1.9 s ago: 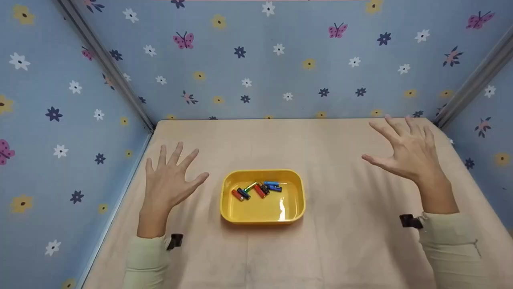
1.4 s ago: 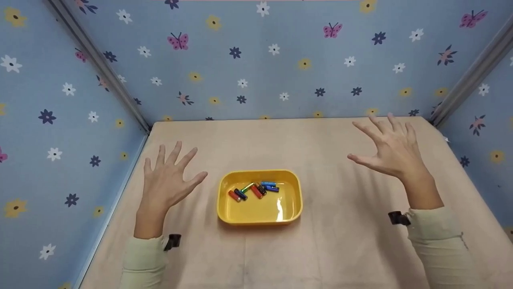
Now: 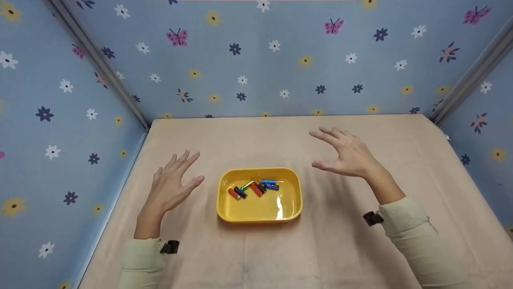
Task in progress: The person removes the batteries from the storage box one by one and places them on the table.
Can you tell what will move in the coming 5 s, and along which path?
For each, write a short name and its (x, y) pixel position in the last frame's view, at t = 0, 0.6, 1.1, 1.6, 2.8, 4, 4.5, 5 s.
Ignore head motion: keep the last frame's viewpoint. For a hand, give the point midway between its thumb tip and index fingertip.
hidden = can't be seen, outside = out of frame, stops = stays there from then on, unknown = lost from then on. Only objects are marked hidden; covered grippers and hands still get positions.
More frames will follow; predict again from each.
left hand: (196, 161) (198, 168) (204, 175) (211, 184) (217, 189) stops
right hand: (306, 145) (296, 148) (286, 153) (280, 157) (265, 164) (264, 176) (262, 181) (263, 184)

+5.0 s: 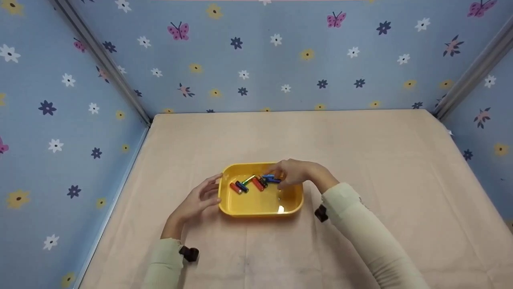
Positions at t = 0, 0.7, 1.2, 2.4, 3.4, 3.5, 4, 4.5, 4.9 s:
dark blue battery: (273, 181) (272, 184) (271, 184) (270, 184) (269, 181) (269, 180) (270, 177) (279, 174) (289, 169)
right hand: (265, 178) (265, 179) (263, 180) (262, 185) (262, 181) (262, 181) (261, 178) (272, 174) (281, 168)

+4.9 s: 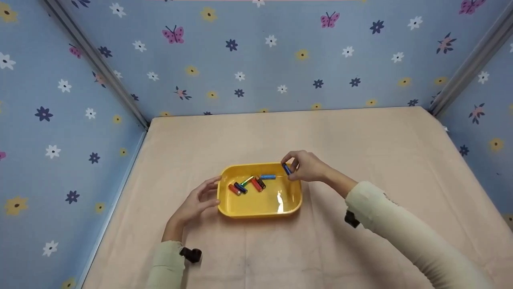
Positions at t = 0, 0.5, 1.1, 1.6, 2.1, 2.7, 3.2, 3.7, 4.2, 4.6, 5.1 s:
dark blue battery: (287, 169) (301, 165) (308, 163) (308, 169) stops
right hand: (279, 169) (293, 164) (302, 162) (302, 167) (302, 169) (301, 169) (302, 161) (302, 157) (294, 153) (286, 152) (273, 154)

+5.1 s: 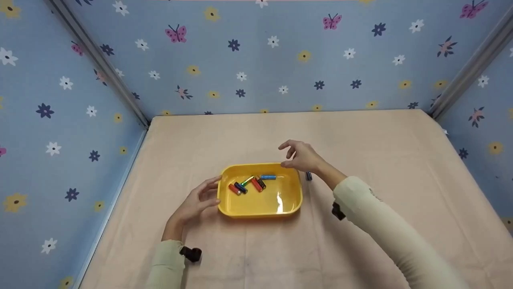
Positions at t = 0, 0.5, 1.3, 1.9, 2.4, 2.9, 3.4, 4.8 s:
right hand: (274, 154) (265, 157) (262, 173) (261, 177) (259, 180) (256, 182) stops

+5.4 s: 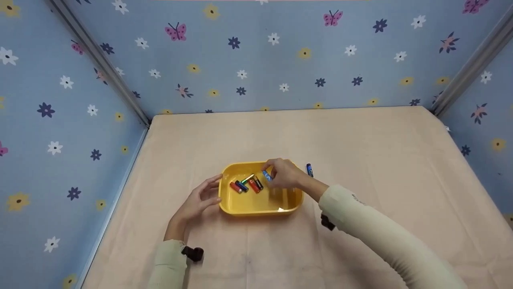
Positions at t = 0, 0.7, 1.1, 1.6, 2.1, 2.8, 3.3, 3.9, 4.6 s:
light blue battery: (267, 176) (278, 167) (289, 163) (306, 163) (313, 162) (313, 169) stops
right hand: (260, 175) (272, 166) (282, 162) (299, 161) (307, 160) (308, 167) (307, 167) (307, 168) (304, 159)

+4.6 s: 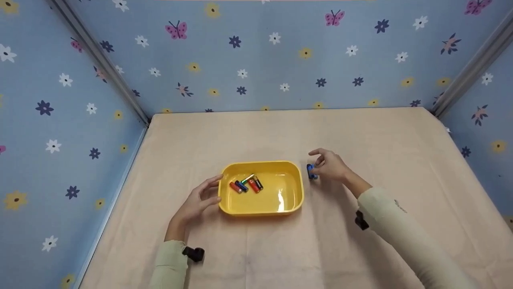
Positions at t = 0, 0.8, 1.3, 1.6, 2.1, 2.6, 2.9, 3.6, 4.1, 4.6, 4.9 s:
right hand: (304, 159) (287, 155) (274, 155) (267, 157) (256, 158) (254, 164) (252, 168) (250, 179) (248, 183) stops

